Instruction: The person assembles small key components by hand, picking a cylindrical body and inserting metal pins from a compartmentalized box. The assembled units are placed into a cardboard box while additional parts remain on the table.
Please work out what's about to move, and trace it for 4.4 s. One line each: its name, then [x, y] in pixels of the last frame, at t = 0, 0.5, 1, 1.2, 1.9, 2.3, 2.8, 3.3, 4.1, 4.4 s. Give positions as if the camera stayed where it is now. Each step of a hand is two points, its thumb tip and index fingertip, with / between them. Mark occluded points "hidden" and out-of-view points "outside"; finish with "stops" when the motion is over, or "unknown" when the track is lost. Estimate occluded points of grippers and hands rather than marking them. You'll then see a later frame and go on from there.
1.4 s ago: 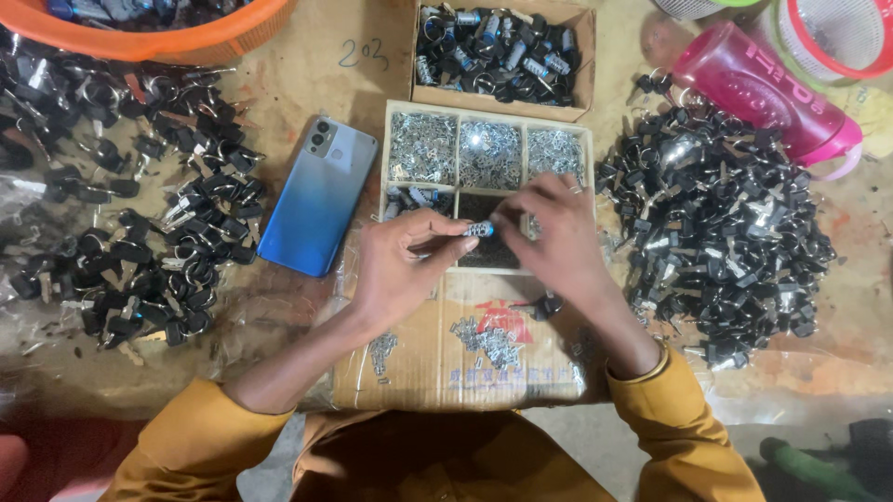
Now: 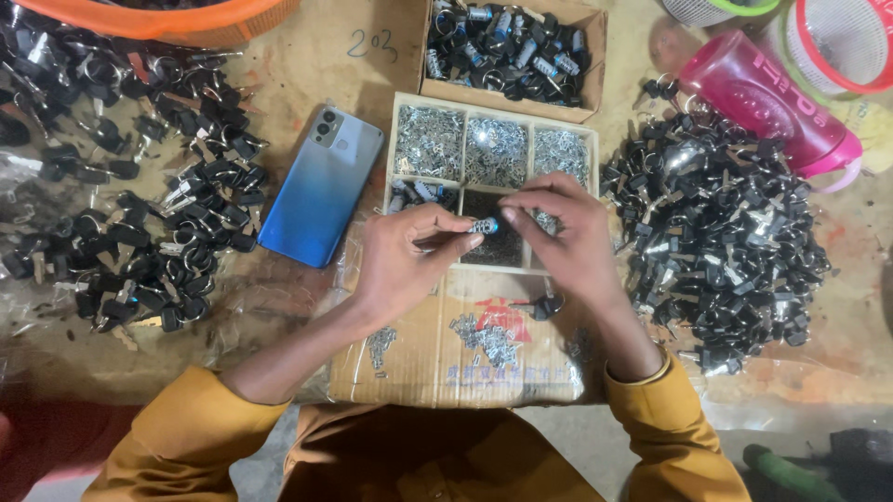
silver lock cylinder with blue end: [483, 226] [482, 229] [478, 229] [484, 227] [479, 221] [379, 297] [388, 383] [413, 396] [451, 385] [441, 388]
left hand: [472, 240]/[467, 228] [471, 241]/[468, 228] [472, 241]/[470, 227] [472, 239]/[468, 227] [468, 234]/[459, 217] [368, 307]/[366, 287] [381, 402]/[373, 376] [407, 409]/[400, 387] [433, 412]/[434, 388] [430, 408]/[426, 388]
right hand: [512, 216]/[509, 204] [503, 227]/[492, 214] [499, 236]/[491, 216] [509, 218]/[508, 202] [507, 362]/[505, 335] [406, 411]/[402, 389] [430, 413]/[435, 391] [441, 418]/[444, 408] [463, 402]/[474, 366] [467, 395]/[464, 371]

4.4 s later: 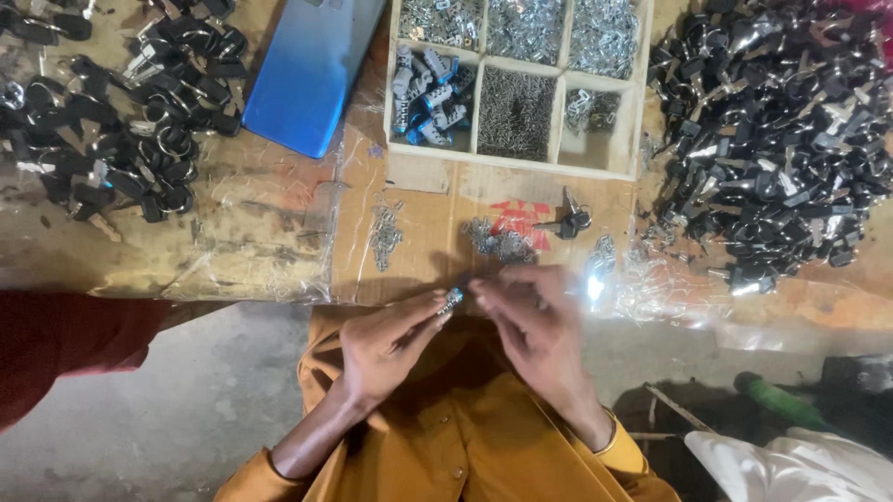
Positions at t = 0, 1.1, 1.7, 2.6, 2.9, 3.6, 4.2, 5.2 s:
silver lock cylinder with blue end: [451, 300] [456, 300] [445, 296] [447, 298] [452, 297] [421, 297] [408, 293] [445, 308]
left hand: [439, 318]/[435, 299] [445, 317]/[442, 300] [436, 316]/[432, 291] [436, 316]/[434, 293] [444, 316]/[441, 293] [411, 319]/[404, 297] [404, 315]/[395, 293] [437, 325]/[432, 302]
right hand: [477, 308]/[474, 284] [470, 314]/[482, 296] [491, 308]/[510, 269] [478, 331]/[481, 324] [488, 311]/[478, 291] [443, 307]/[442, 278] [448, 318]/[448, 307] [484, 319]/[495, 290]

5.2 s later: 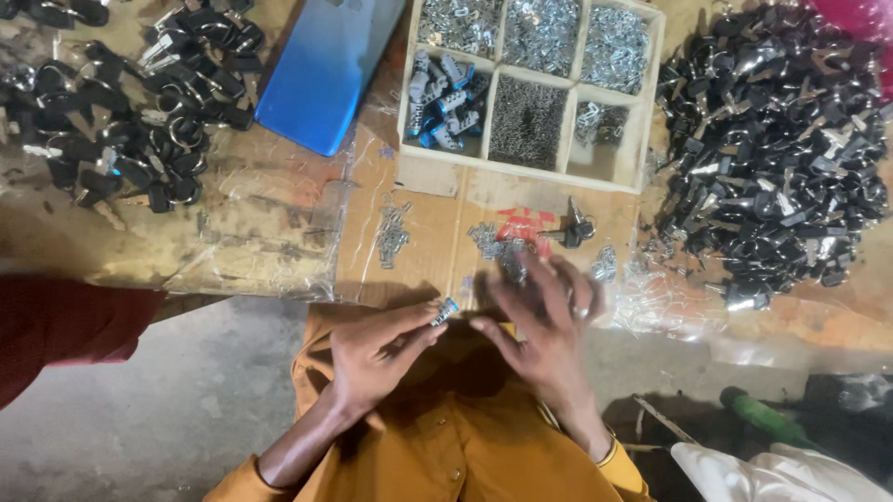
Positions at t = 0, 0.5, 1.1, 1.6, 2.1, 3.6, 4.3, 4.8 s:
silver lock cylinder with blue end: [444, 312] [455, 305] [460, 314] [445, 316] [446, 311] [445, 328] [445, 321] [460, 328]
black-headed keys on a ring: [573, 230] [573, 230] [573, 230] [573, 230] [573, 230] [580, 232] [509, 320] [494, 329]
left hand: [435, 329]/[431, 306] [446, 325]/[443, 302] [447, 330]/[445, 318] [435, 331]/[432, 308] [435, 330]/[432, 304] [437, 328]/[445, 316] [442, 326]/[441, 311] [459, 333]/[454, 312]
right hand: [481, 325]/[494, 297] [477, 322]/[481, 312] [489, 330]/[488, 315] [528, 327]/[562, 288] [497, 335]/[507, 326] [573, 244]/[583, 226] [504, 326]/[502, 306] [489, 342]/[477, 326]

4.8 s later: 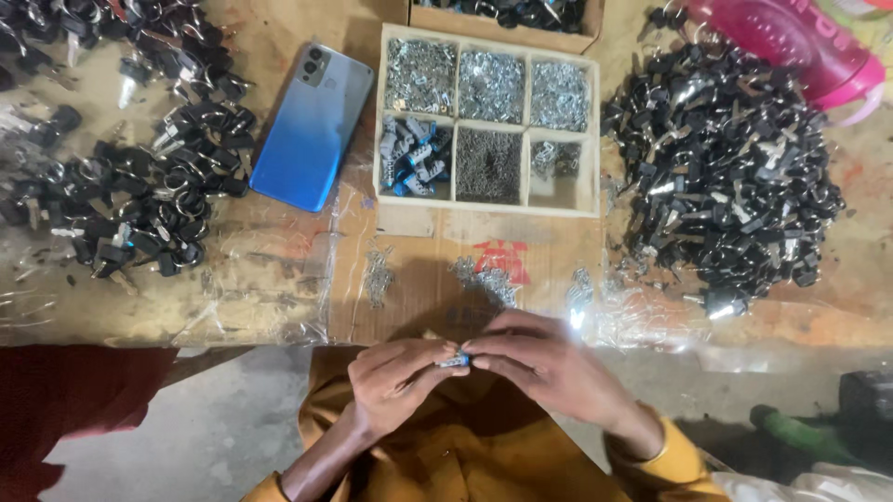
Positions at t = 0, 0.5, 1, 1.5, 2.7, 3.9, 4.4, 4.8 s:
black-headed keys on a ring: [480, 354] outside hidden hidden hidden hidden hidden hidden
black-headed keys on a ring: hidden hidden hidden hidden [561, 248] [547, 237] stops
left hand: [455, 365]/[447, 345] [459, 338]/[446, 321] [462, 359]/[459, 334] [432, 195]/[430, 167] [472, 187]/[461, 170] [461, 181]/[467, 151] [464, 177]/[465, 147] [470, 188]/[471, 163]
right hand: [485, 372]/[471, 356] outside [662, 229]/[680, 203] [652, 253]/[658, 236] [592, 249]/[590, 235] [495, 179]/[500, 165] [504, 177]/[501, 163] [499, 168]/[491, 162]

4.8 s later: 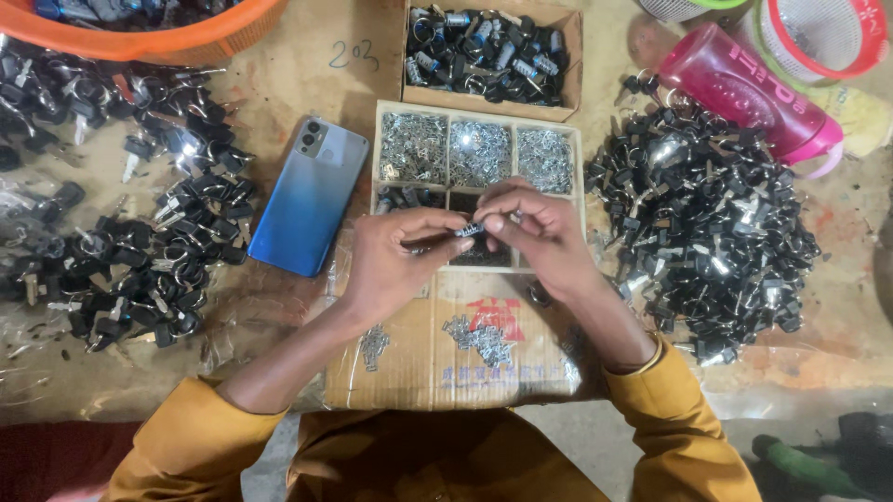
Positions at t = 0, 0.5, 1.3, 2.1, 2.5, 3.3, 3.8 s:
right hand: [490, 224]/[482, 219] [481, 237]/[474, 221] [481, 227]/[472, 220] [480, 233]/[469, 223] [476, 241]/[466, 230] [501, 226]/[499, 214] [492, 223]/[489, 213]

